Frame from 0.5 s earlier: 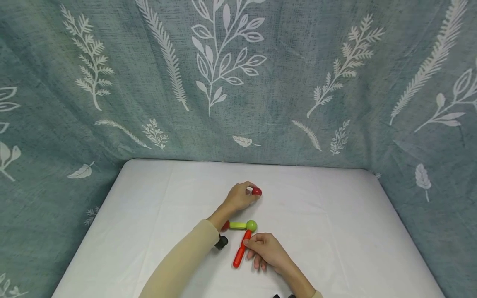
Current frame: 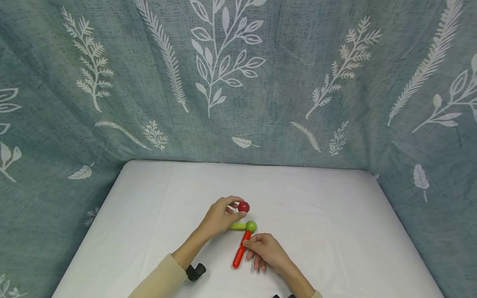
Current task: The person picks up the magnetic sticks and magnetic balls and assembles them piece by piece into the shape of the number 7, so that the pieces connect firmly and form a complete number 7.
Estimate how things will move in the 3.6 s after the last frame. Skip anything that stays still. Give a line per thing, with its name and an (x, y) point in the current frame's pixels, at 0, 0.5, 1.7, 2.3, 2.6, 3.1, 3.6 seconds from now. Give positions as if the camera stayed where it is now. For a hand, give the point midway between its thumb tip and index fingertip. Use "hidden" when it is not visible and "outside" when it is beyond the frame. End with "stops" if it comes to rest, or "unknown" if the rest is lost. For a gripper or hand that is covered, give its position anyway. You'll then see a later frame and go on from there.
red magnetic ball: (244, 207) (231, 236) (227, 267) (227, 263) (228, 262) (234, 255) (240, 244)
red and green magnetic stick-and-ball assembly: (246, 238) (246, 238) (246, 235) (243, 232) (244, 231) (248, 225) (250, 214)
left hand: (251, 205) (238, 232) (235, 262) (235, 260) (235, 259) (242, 252) (247, 242)
right hand: (250, 242) (249, 242) (250, 239) (247, 236) (247, 235) (252, 228) (255, 218)

